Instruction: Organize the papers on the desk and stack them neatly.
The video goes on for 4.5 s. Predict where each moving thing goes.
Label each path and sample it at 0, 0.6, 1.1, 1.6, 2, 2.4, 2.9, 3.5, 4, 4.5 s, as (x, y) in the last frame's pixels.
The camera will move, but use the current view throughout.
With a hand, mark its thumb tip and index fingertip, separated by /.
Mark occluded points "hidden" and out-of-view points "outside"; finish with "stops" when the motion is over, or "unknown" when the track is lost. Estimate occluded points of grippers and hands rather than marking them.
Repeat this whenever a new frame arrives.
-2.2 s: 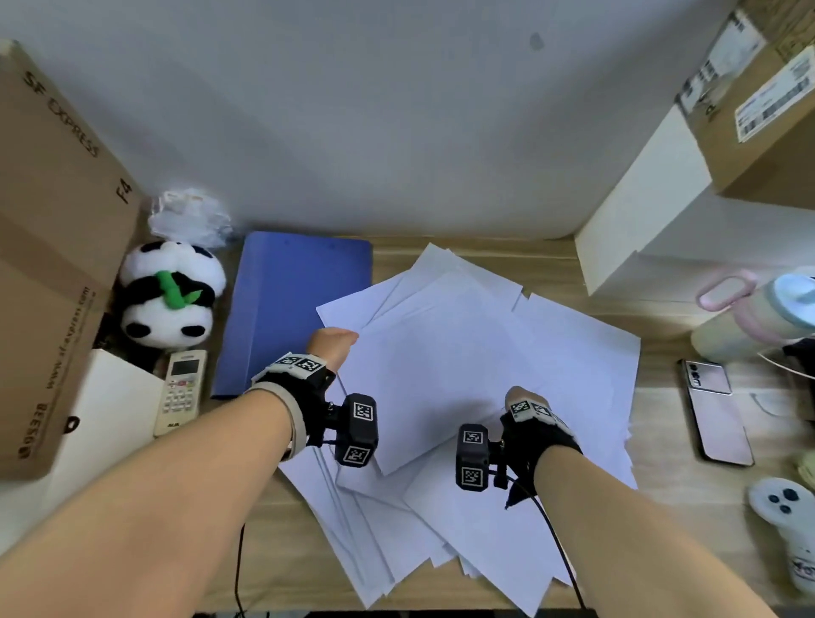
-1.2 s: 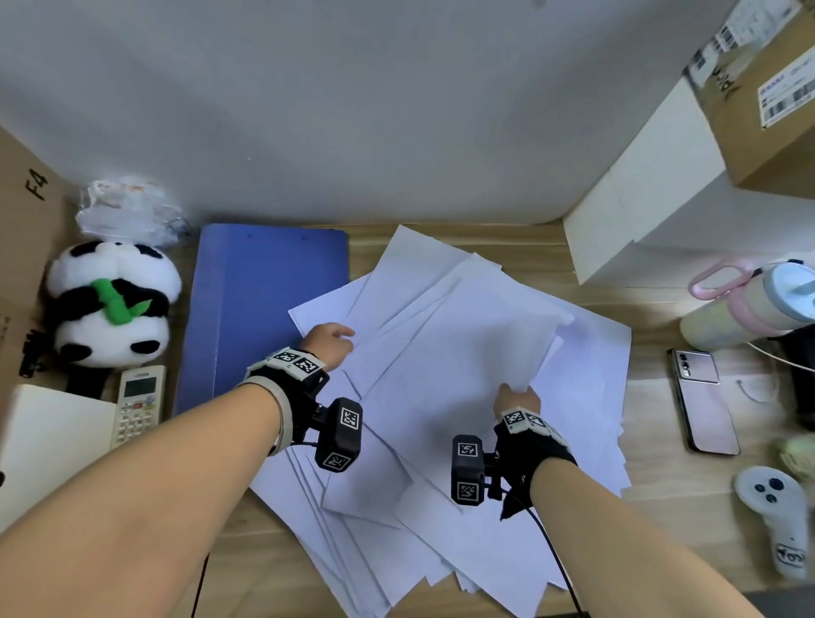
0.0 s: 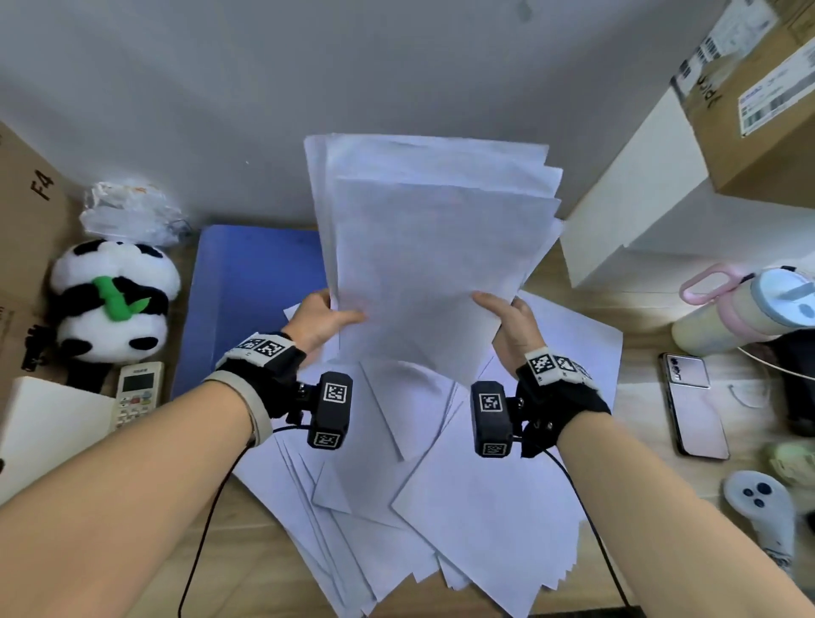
stack of white paper sheets: (433, 255) (500, 346) (523, 436) (543, 448) (479, 382) (524, 369) (521, 373) (502, 380) (440, 403) (425, 405)
left hand: (365, 318)/(367, 301) (430, 344)/(432, 331) (462, 425)/(441, 397) (475, 445)/(486, 419) (418, 396)/(421, 370) (366, 412)/(371, 414) (413, 438)/(421, 421) (339, 419)/(347, 420) (372, 420)/(372, 426) (357, 452)/(363, 456)
right hand: (466, 299)/(467, 291) (550, 367)/(542, 354) (587, 469)/(579, 455) (618, 457)/(626, 441) (550, 389)/(541, 383) (589, 407)/(591, 400) (541, 430)/(554, 426) (560, 416)/(560, 413) (499, 432)/(493, 428) (483, 407)/(483, 402)

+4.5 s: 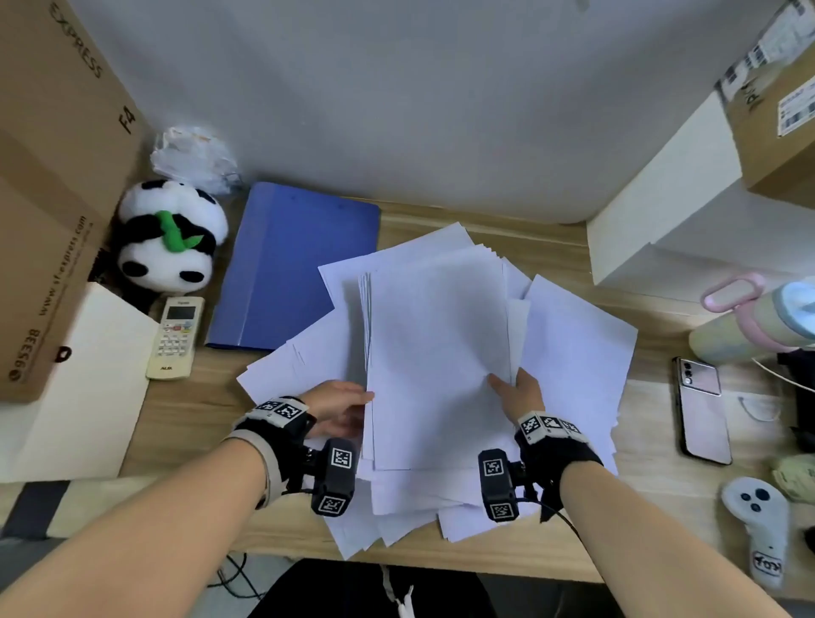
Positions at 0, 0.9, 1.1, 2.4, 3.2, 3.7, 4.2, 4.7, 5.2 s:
stack of white paper sheets: (439, 370) (401, 378) (455, 273) (481, 321) (400, 382) (401, 338) (433, 397) (451, 422) (544, 398)
left hand: (373, 399)/(378, 404) (367, 392)/(363, 386) (413, 299)/(382, 297) (427, 342)/(422, 324) (361, 388)/(347, 386) (374, 366)/(376, 360) (410, 396)/(379, 399) (422, 410)/(409, 417) (393, 346)/(403, 347)
right hand: (495, 378)/(494, 376) (447, 371)/(462, 350) (488, 296)/(493, 299) (501, 348)/(510, 332) (576, 393)/(600, 411) (616, 368)/(607, 367) (535, 369)/(532, 388) (508, 409)/(507, 400) (584, 445)/(583, 438)

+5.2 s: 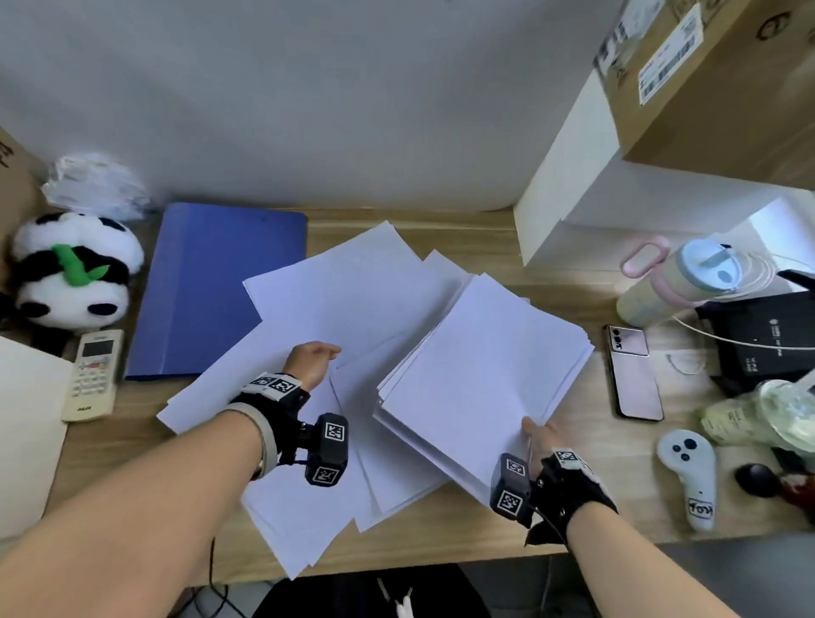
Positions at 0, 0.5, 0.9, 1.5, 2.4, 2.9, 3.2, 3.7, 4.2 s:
stack of white paper sheets: (484, 382) (473, 397) (477, 349) (434, 314) (506, 325) (469, 408) (476, 404) (500, 280) (462, 279)
left hand: (324, 351)/(338, 351) (407, 381)/(393, 370) (399, 375)/(406, 363) (371, 330)/(369, 313) (369, 320)/(379, 335) (405, 358)/(396, 384) (432, 411)/(422, 394) (415, 338)/(422, 320) (289, 366)/(292, 342)
right hand: (524, 423)/(525, 416) (511, 436)/(512, 435) (515, 380)/(530, 390) (458, 317)/(462, 314) (540, 358)/(543, 361) (511, 427)/(512, 421) (518, 417)/(534, 426) (514, 331)/(524, 318) (501, 298)/(501, 290)

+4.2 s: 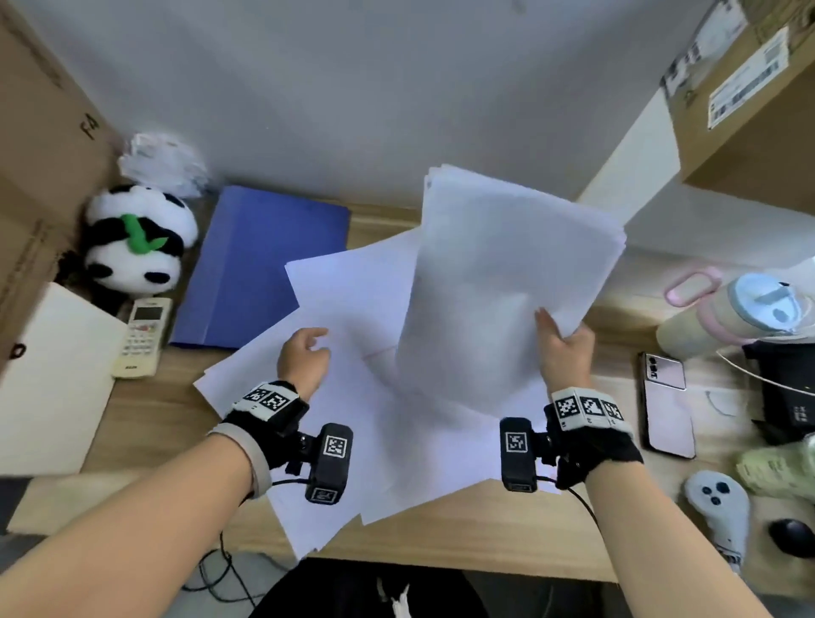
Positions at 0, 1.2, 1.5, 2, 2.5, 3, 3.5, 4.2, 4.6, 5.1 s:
stack of white paper sheets: (499, 287) (329, 416) (312, 403) (322, 417) (365, 403) (373, 406) (362, 423) (356, 406) (383, 413) (363, 428)
left hand: (320, 352)/(325, 330) (276, 402)/(262, 409) (252, 383)/(237, 390) (276, 378)/(251, 387) (322, 375)/(309, 379) (294, 352)/(312, 380) (320, 422)/(316, 415) (308, 402)/(310, 395) (341, 403)/(332, 400) (319, 416)/(295, 415)
right hand: (537, 310)/(538, 302) (383, 363)/(384, 373) (421, 337)/(415, 351) (404, 319)/(413, 322) (541, 242)/(542, 230) (468, 344)/(458, 336) (424, 393)/(420, 386) (513, 377)/(504, 384) (544, 389)/(547, 396) (515, 386)/(522, 395)

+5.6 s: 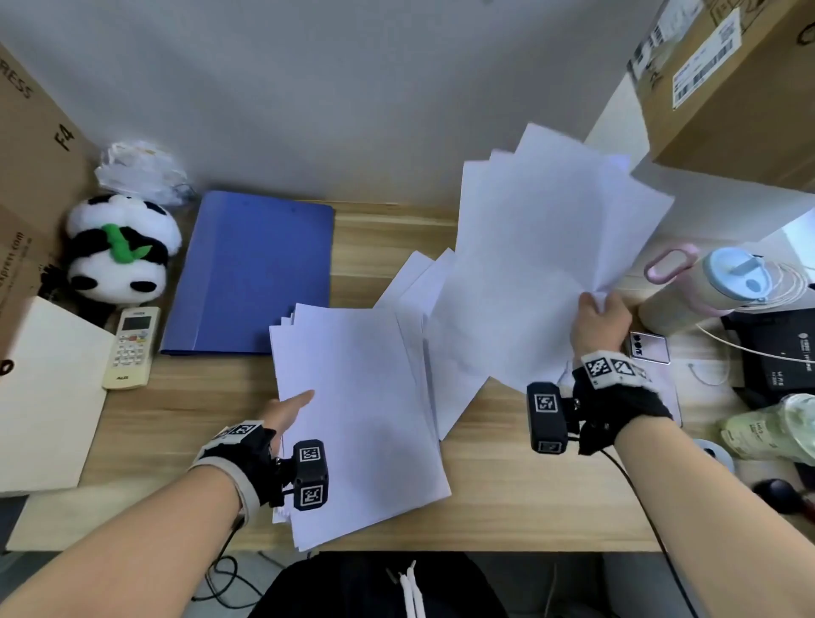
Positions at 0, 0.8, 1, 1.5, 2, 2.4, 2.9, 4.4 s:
stack of white paper sheets: (360, 418) (358, 418) (357, 408) (350, 406) (376, 406) (398, 399) (393, 403) (445, 271)
left hand: (315, 393)/(304, 403) (312, 425)/(302, 423) (303, 411)/(287, 411) (296, 403)/(276, 401) (327, 408)/(321, 405) (336, 361)/(356, 383) (320, 364)/(335, 388) (391, 296)/(372, 287)
right hand: (586, 297)/(585, 306) (421, 378)/(422, 381) (482, 370)/(484, 371) (458, 351)/(463, 357) (526, 304)/(515, 299) (537, 236)/(535, 222) (466, 367)/(472, 365) (473, 310)/(486, 289)

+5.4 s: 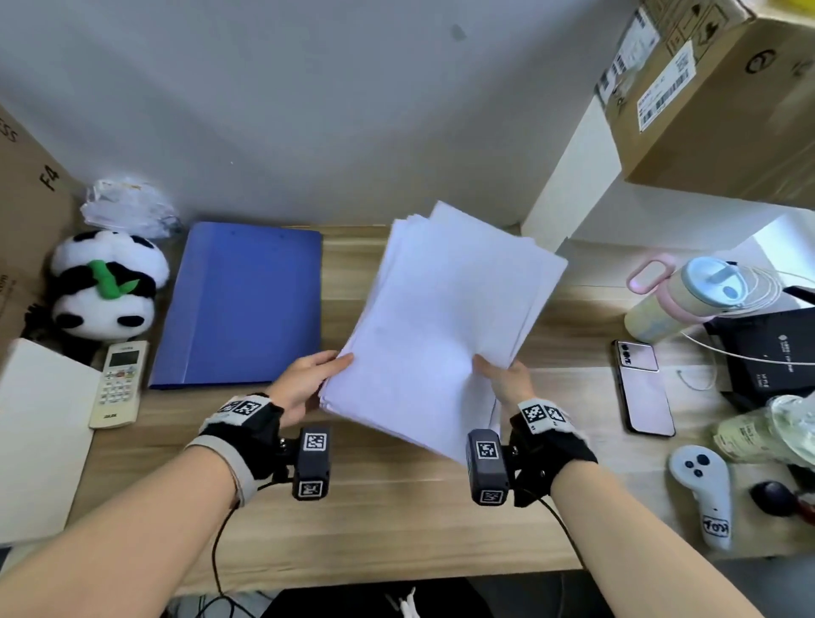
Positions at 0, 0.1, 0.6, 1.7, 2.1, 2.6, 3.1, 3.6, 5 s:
stack of white paper sheets: (443, 329) (445, 359) (415, 403) (416, 407) (432, 402) (434, 409) (424, 414) (425, 406) (414, 376)
left hand: (352, 358)/(358, 360) (352, 373)/(357, 372) (327, 425)/(338, 401) (336, 418)/(344, 415) (356, 354)/(345, 363) (412, 346)/(406, 351) (427, 335)/(428, 335) (411, 318)/(409, 322) (337, 391)/(342, 377)
right hand: (474, 360)/(477, 357) (465, 389)/(473, 398) (506, 418)/(512, 428) (484, 339)/(484, 334) (556, 393)/(550, 404) (518, 401)/(522, 411) (499, 379)/(506, 382) (514, 364)/(535, 355) (490, 375)/(490, 370)

